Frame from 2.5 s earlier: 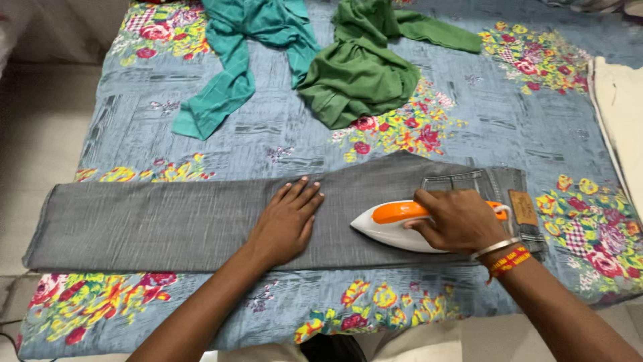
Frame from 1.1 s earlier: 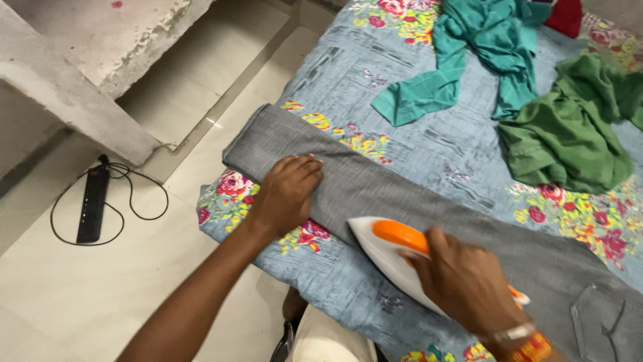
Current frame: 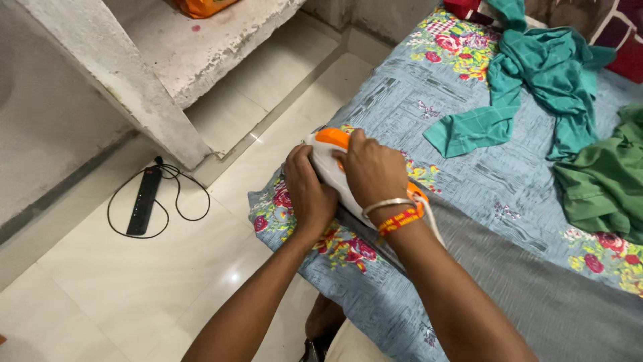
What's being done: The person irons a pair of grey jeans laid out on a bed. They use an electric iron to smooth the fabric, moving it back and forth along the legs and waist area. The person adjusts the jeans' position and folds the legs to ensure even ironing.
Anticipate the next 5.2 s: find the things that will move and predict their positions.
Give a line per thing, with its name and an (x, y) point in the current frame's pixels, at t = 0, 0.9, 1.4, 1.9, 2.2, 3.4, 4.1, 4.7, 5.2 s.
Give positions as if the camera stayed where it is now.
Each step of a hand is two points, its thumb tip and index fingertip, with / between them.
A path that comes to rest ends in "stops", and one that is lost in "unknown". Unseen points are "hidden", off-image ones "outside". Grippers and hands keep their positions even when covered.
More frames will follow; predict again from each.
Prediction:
white and orange electric iron: (360, 183) (417, 205) (448, 245) (433, 232) (434, 253) (391, 205) (474, 291) (482, 286) outside
left hand: (321, 181)/(313, 149) (358, 202)/(348, 161) (361, 176)/(352, 147) (367, 198)/(365, 160) (364, 202)/(362, 165) (349, 197)/(341, 160) (384, 226)/(399, 199) (438, 248)/(455, 217) (440, 252)/(458, 220)
right hand: (336, 157)/(362, 152) (397, 181)/(423, 175) (424, 223)/(453, 217) (410, 205)/(438, 206) (419, 226)/(446, 220) (402, 179)/(391, 136) (474, 262)/(474, 221) (489, 253)/(484, 225) outside/(604, 335)

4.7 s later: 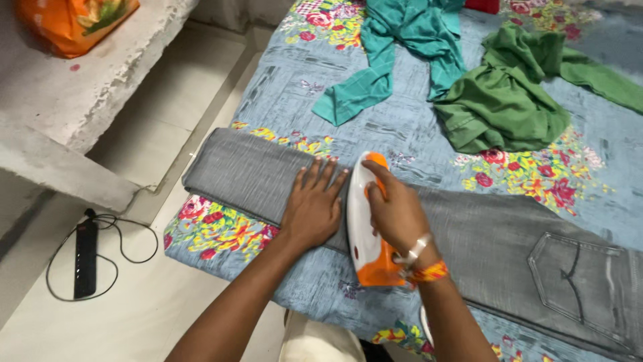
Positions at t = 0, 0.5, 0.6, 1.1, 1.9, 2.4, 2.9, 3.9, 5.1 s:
white and orange electric iron: (375, 221) (475, 282) (471, 278) (500, 282) (498, 263) (495, 300) (505, 259) (511, 259) (400, 216)
left hand: (338, 202)/(343, 171) (341, 206)/(347, 173) (362, 212)/(372, 178) (422, 229)/(432, 199) (435, 250)/(447, 223) (436, 256)/(447, 222) (454, 236)/(460, 203) (429, 231)/(436, 199) (327, 196)/(321, 166)
right hand: (369, 191)/(363, 169) (484, 244)/(479, 225) (481, 236)/(473, 216) (513, 259)/(513, 238) (521, 246)/(525, 227) (507, 264)/(519, 233) (511, 217)/(517, 186) (502, 226)/(509, 193) (384, 211)/(395, 190)

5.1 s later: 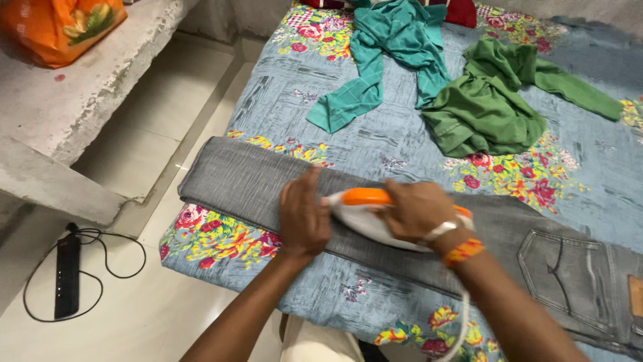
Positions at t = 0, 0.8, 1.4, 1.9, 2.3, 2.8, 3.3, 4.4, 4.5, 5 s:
white and orange electric iron: (394, 217) (360, 220) (374, 215) (443, 249) (416, 216) (472, 229) (440, 213) (542, 272) (549, 271) (495, 238)
left hand: (325, 198)/(318, 169) (285, 174)/(306, 175) (300, 211)/(295, 175) (303, 204)/(297, 172) (331, 197)/(320, 164) (336, 198)/(326, 166) (385, 210)/(366, 174) (471, 251)/(476, 215) (472, 253)/(480, 218) (461, 236)/(467, 202)
right hand: (378, 213)/(389, 192) (333, 218)/(357, 199) (349, 203)/(375, 193) (435, 232)/(458, 222) (392, 199)/(419, 193) (457, 217)/(480, 203) (418, 202)/(441, 190) (527, 249)/(551, 226) (541, 271)/(553, 219) (502, 209)/(506, 186)

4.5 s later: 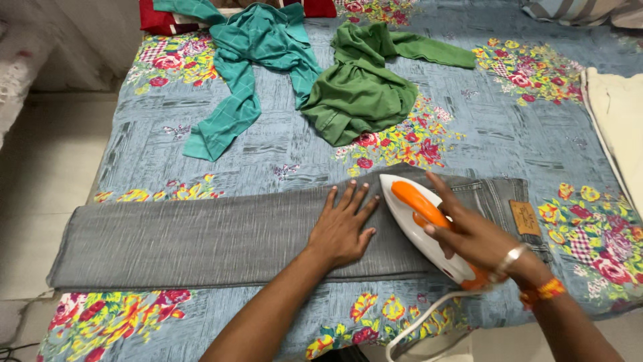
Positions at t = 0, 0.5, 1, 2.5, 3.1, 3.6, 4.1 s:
white and orange electric iron: (434, 228) (394, 210) (404, 204) (478, 264) (508, 270) (517, 281) (512, 256)
left hand: (374, 232)/(374, 197) (362, 219)/(359, 185) (370, 229)/(376, 198) (443, 243)/(442, 210) (449, 255)/(458, 222) (450, 268)/(468, 242) (449, 268)/(469, 245)
right hand: (426, 231)/(427, 180) (390, 181)/(389, 159) (407, 171)/(408, 149) (489, 244)/(493, 213) (525, 249)/(531, 220) (531, 254)/(535, 223) (523, 222)/(527, 197)

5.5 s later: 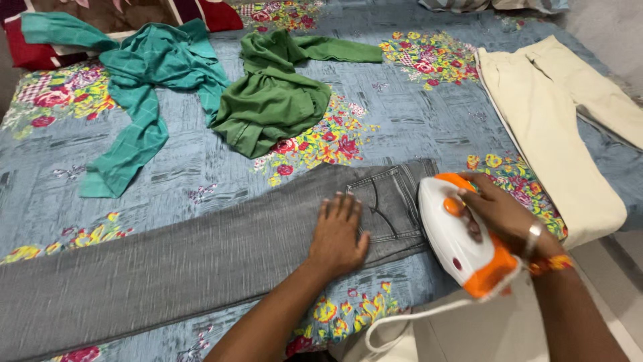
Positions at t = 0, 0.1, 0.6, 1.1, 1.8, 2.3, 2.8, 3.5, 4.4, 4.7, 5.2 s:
white and orange electric iron: (464, 233) (459, 241) (390, 201) (364, 212) (355, 260) (340, 268) (312, 218) (256, 238) (219, 276) (201, 255) (202, 284)
left hand: (369, 237)/(358, 202) (359, 226)/(342, 192) (326, 223)/(321, 194) (315, 222)/(305, 192) (269, 235)/(267, 204) (259, 232)/(255, 202) (198, 268)/(178, 233) (181, 270)/(169, 237) (94, 314)/(70, 261) (91, 317)/(62, 263) (52, 337)/(32, 300)
right hand: (458, 196)/(455, 179) (459, 203)/(452, 185) (384, 167)/(392, 150) (356, 179)/(356, 160) (339, 233)/(330, 208) (328, 254)/(315, 217) (317, 202)/(323, 188) (244, 231)/(256, 217) (215, 273)/(218, 252) (185, 252)/(197, 230) (191, 279)/(198, 257)

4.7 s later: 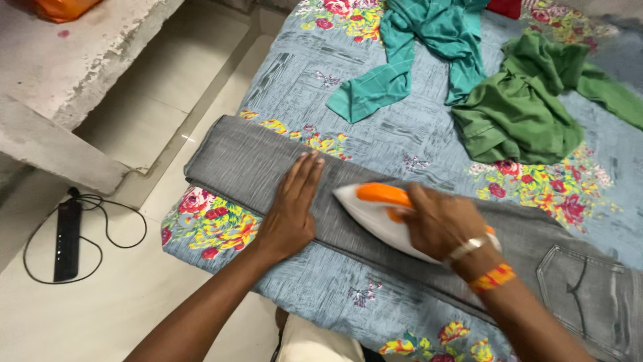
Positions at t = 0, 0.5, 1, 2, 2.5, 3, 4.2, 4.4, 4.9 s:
white and orange electric iron: (407, 223) (399, 249) (302, 191) (418, 260) (351, 182) (409, 234) (491, 307) (512, 328) (454, 254)
left hand: (302, 210)/(316, 158) (270, 205)/(273, 169) (250, 195)/(224, 147) (291, 216)/(303, 178) (310, 194)/(289, 148) (316, 199)/(318, 165) (405, 226)/(415, 192) (409, 228)/(416, 192) (405, 234)/(419, 193)
right hand: (398, 212)/(414, 200) (394, 238)/(408, 224) (277, 183)/(296, 169) (419, 250)/(438, 242) (326, 166)/(348, 157) (412, 220)/(428, 212) (487, 277)/(511, 282) (514, 305)/(540, 307) (466, 226)/(481, 196)

